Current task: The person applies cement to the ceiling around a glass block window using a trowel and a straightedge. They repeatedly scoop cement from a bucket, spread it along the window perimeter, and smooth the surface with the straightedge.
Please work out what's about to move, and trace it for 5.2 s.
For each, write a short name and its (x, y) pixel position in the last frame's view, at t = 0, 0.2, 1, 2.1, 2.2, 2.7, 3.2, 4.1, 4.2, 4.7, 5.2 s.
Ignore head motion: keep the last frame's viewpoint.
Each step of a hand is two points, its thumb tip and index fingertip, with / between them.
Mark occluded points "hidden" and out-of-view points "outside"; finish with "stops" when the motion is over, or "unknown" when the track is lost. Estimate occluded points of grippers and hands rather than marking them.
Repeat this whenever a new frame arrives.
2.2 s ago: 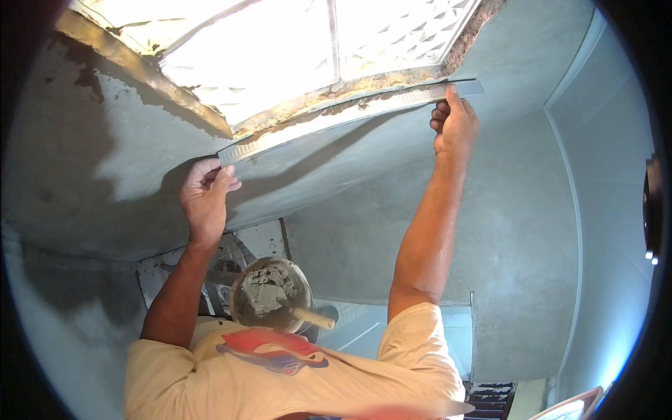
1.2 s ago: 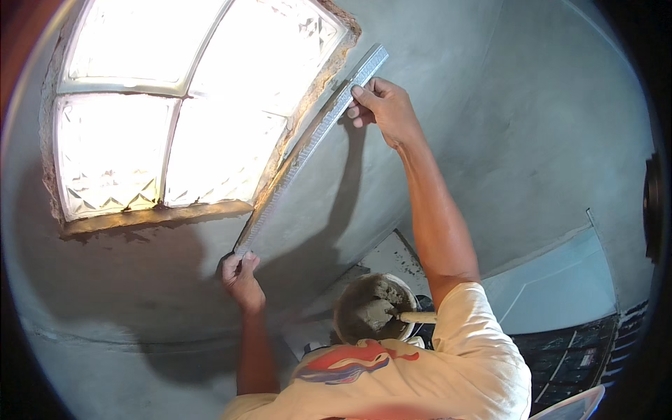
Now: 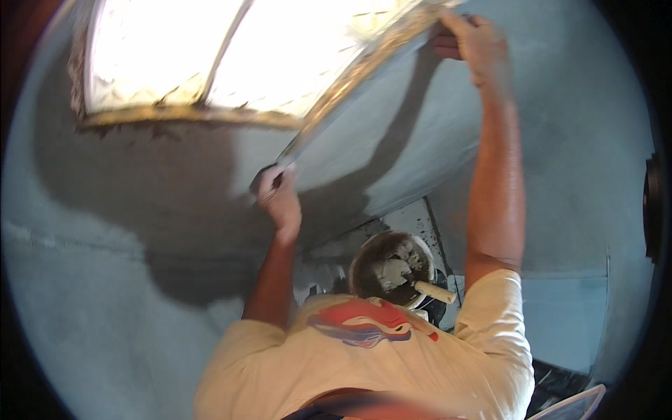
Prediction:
metal straightedge: (368, 69) (352, 90) (355, 91) (368, 71) (362, 73) (368, 76) (370, 74) (371, 75) (369, 75) (371, 74) (366, 80)
left hand: (289, 168)/(286, 168) (290, 170)/(286, 170) (294, 167)/(291, 171) (302, 152)/(306, 152) (301, 152)/(305, 152) (318, 144)/(323, 145) (356, 105)/(365, 107) stops
right hand: (443, 12)/(444, 22) (441, 6)/(438, 19) (448, 16)/(448, 24) (441, 10)/(439, 18) (437, 7)/(437, 16) (442, 7)/(447, 17) (444, 8)/(449, 17) (410, 25)/(427, 35) (391, 45)/(413, 50) (387, 44)/(409, 47) (420, 246)/(435, 234)

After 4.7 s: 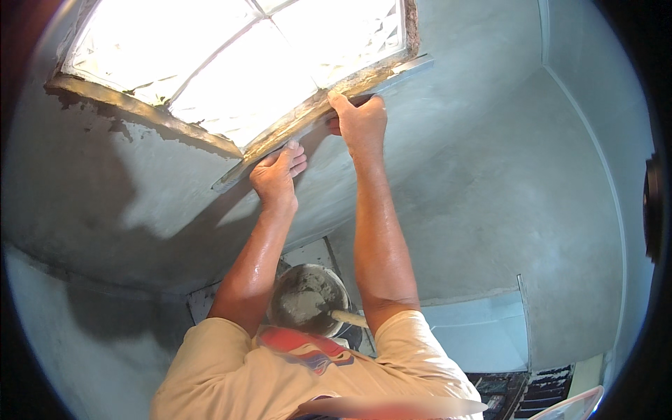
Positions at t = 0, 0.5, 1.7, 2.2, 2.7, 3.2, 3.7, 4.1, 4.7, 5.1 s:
metal straightedge: (313, 118) (308, 122) (224, 179) (225, 177) (229, 174) (310, 119) (296, 131) (296, 133) (307, 124) (314, 123)
wooden-handled trowel: (332, 313) (332, 313) (327, 324) (320, 319) (327, 316) (350, 233) (334, 175) (335, 178) (347, 178) (376, 167)
left hand: (293, 142)/(295, 146) (294, 144)/(296, 149) (292, 129)/(301, 149) (289, 128)/(298, 147) (289, 131)/(299, 149) (294, 141)/(307, 161) (293, 140)/(307, 157) (293, 141)/(305, 159) stops
right hand: (336, 93)/(351, 99) (338, 277)/(350, 266) (328, 327)/(334, 323) (321, 321)/(329, 325) (327, 324)/(333, 319) (365, 266)/(370, 243) (338, 194)/(323, 186) (339, 196)/(325, 189) (352, 198)/(345, 193) (374, 190)/(364, 183)

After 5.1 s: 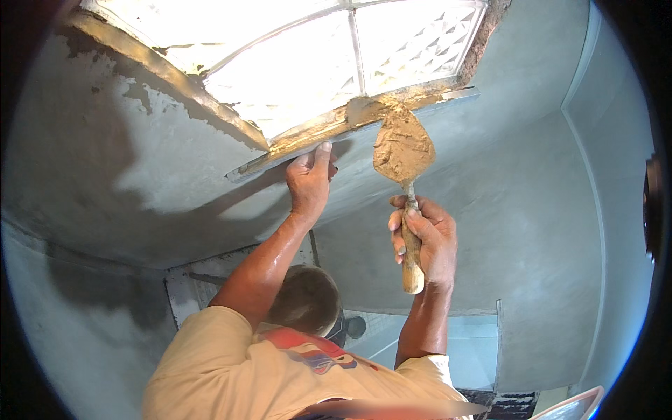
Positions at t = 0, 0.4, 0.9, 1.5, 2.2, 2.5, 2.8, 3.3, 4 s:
metal straightedge: (346, 126) (337, 130) (346, 128) (347, 130) (334, 134) (349, 129) (327, 133) (347, 128) (368, 123)
wooden-handled trowel: (407, 187) (377, 176) (408, 172) (379, 220) (371, 198) (397, 184) (367, 185) (399, 187) (348, 191)
left hand: (326, 144)/(333, 163) (326, 143)/(334, 161) (324, 145)/(333, 163) (325, 148)/(333, 163) (327, 144)/(345, 143) (328, 142)/(345, 137) (327, 143)/(341, 136) (330, 141)/(348, 135) (340, 152)/(348, 147)
right hand: (405, 211)/(393, 201) (385, 199)/(374, 193) (409, 190)/(387, 175) (383, 240)/(358, 229) (378, 216)/(354, 210) (399, 201)/(373, 192) (373, 201)/(348, 195) (402, 204)/(375, 195) (353, 210)/(330, 204)

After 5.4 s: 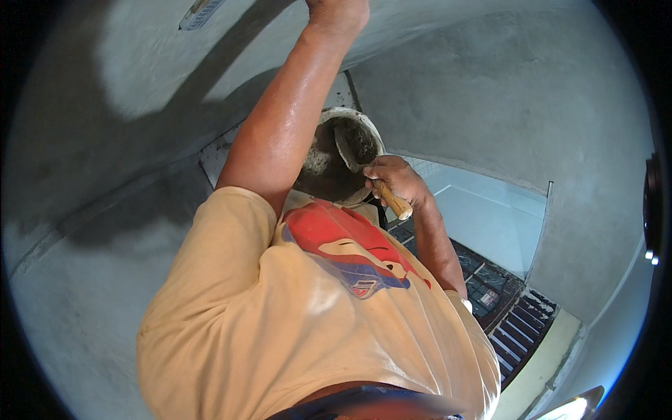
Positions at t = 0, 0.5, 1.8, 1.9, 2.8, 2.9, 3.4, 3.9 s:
metal straightedge: (201, 13) (202, 13) (205, 14) (218, 1) outside outside outside outside
wooden-handled trowel: (363, 169) (367, 174) (372, 172) (378, 173) (384, 8) (377, 9) (378, 37) (366, 37)
right hand: (366, 170)/(367, 178) (366, 190)/(378, 184) (377, 192)/(385, 182) (387, 198)/(396, 188) (407, 26)/(376, 24) (399, 26)/(369, 28) (397, 58)/(362, 59) (389, 60)/(355, 61)

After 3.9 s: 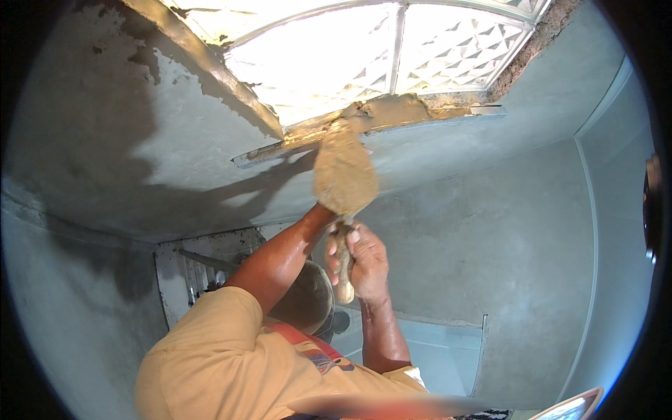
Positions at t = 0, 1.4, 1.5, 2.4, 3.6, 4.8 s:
wooden-handled trowel: (345, 213) (342, 210) (361, 200) (411, 186) (404, 189) (323, 224)
left hand: (354, 158)/(359, 151) (343, 146)/(358, 150) (346, 147)/(362, 149) (349, 137)/(365, 157) stops
right hand: (356, 231)/(334, 227) (353, 228)/(336, 225) (372, 218)/(356, 214) (418, 203)/(392, 198) (410, 204)/(381, 197) (340, 234)/(309, 235)

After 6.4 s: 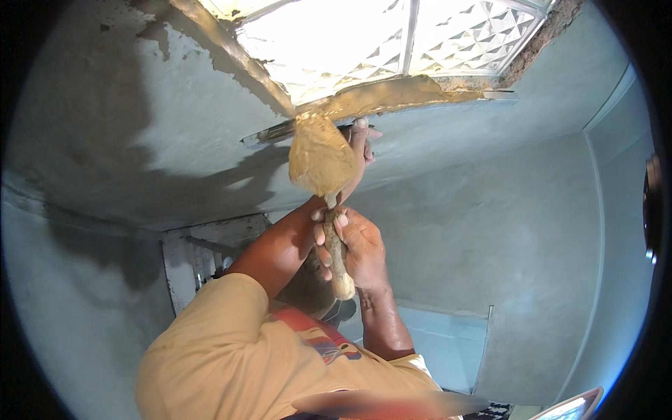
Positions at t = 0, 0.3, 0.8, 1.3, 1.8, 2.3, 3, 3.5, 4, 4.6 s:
metal straightedge: (378, 110) (369, 101) (250, 139) (253, 138) (256, 132) (367, 107) (376, 111) stops
wooden-handled trowel: (330, 202) (369, 262) (318, 293) (316, 295) (332, 298) (355, 224) (318, 185) (340, 191) (341, 195) (341, 186)
left hand: (366, 118)/(377, 138) (359, 110)/(378, 132) (357, 105)/(373, 130) (363, 108)/(376, 132) (359, 104)/(379, 130) (357, 115)/(372, 139) (367, 115)/(379, 139) (366, 113)/(378, 140) (369, 115)/(379, 140) (363, 114)/(378, 132)
right hand: (344, 213)/(319, 216) (384, 279)/(369, 276) (326, 292)/(323, 299) (314, 310)/(316, 305) (325, 316)/(335, 312) (375, 255)/(381, 232) (332, 207)/(305, 203) (353, 207)/(340, 208) (353, 211)/(337, 213) (352, 201)/(338, 202)

